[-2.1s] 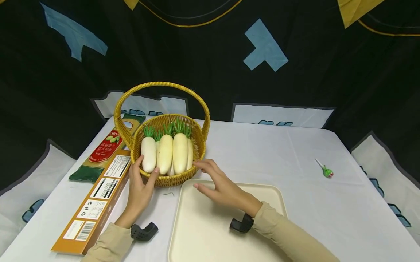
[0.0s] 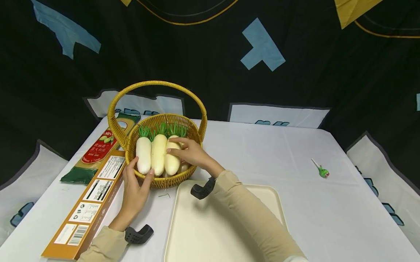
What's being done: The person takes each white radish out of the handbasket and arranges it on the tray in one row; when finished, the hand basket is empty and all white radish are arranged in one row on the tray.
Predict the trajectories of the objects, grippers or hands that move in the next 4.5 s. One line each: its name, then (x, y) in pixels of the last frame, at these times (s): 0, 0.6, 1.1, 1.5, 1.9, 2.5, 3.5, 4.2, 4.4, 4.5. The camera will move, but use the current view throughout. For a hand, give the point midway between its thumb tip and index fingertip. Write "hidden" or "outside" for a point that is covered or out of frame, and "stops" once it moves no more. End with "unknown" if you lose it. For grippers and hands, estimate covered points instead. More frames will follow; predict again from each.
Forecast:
pale yellow radish with green top: (173, 155) (175, 154) (181, 170) (186, 213) (186, 226) (184, 228) (180, 228) stops
right hand: (164, 145) (169, 144) (175, 158) (179, 201) (179, 223) (176, 227) (176, 224) (192, 180) (193, 159) (191, 150)

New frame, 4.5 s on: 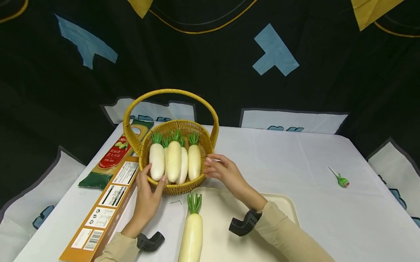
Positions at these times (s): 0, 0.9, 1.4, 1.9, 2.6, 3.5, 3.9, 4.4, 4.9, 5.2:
pale yellow radish with green top: (174, 160) (174, 160) (173, 161) (173, 161) (173, 162) (173, 162) (175, 161) (181, 163) (209, 191) (217, 214)
right hand: (203, 157) (182, 140) (175, 144) (176, 147) (169, 150) (167, 152) (168, 152) (177, 154) (207, 181) (214, 203)

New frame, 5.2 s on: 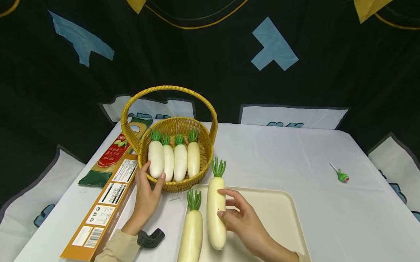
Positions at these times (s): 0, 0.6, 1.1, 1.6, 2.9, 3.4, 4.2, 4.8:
pale yellow radish with green top: (217, 210) (215, 233) stops
right hand: (213, 200) (209, 230) (204, 236) (207, 235) (190, 144) (186, 143) (184, 144) (179, 144)

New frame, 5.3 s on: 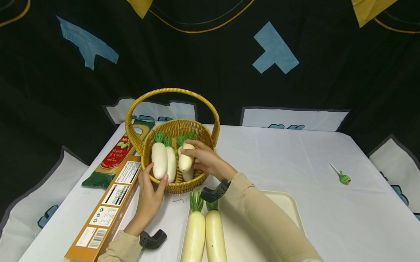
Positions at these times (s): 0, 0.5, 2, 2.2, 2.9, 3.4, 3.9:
pale yellow radish with green top: (186, 156) (203, 161) (235, 234) stops
right hand: (179, 145) (195, 155) (226, 235) (226, 232) (237, 213) (225, 184) (191, 150)

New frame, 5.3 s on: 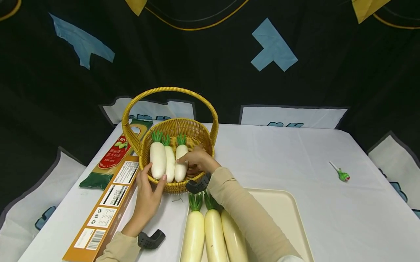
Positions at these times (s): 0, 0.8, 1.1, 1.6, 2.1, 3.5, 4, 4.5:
white radish with green top: (181, 162) (180, 161) (181, 159) (195, 159) (242, 197) (252, 237) (255, 251) (255, 251)
right hand: (184, 154) (175, 149) (173, 149) (190, 148) (233, 186) (242, 232) (241, 230) (219, 205)

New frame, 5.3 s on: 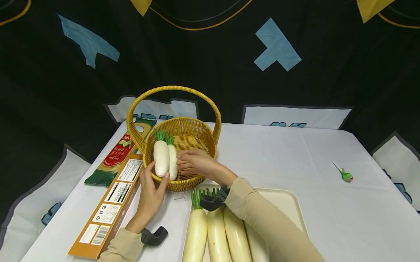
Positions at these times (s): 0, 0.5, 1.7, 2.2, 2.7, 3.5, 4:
white radish with green top: (161, 158) (161, 158) (161, 158) (167, 159) (183, 154) (268, 193) (276, 226)
right hand: (174, 156) (166, 151) (159, 154) (164, 155) (181, 152) (267, 196) (275, 232)

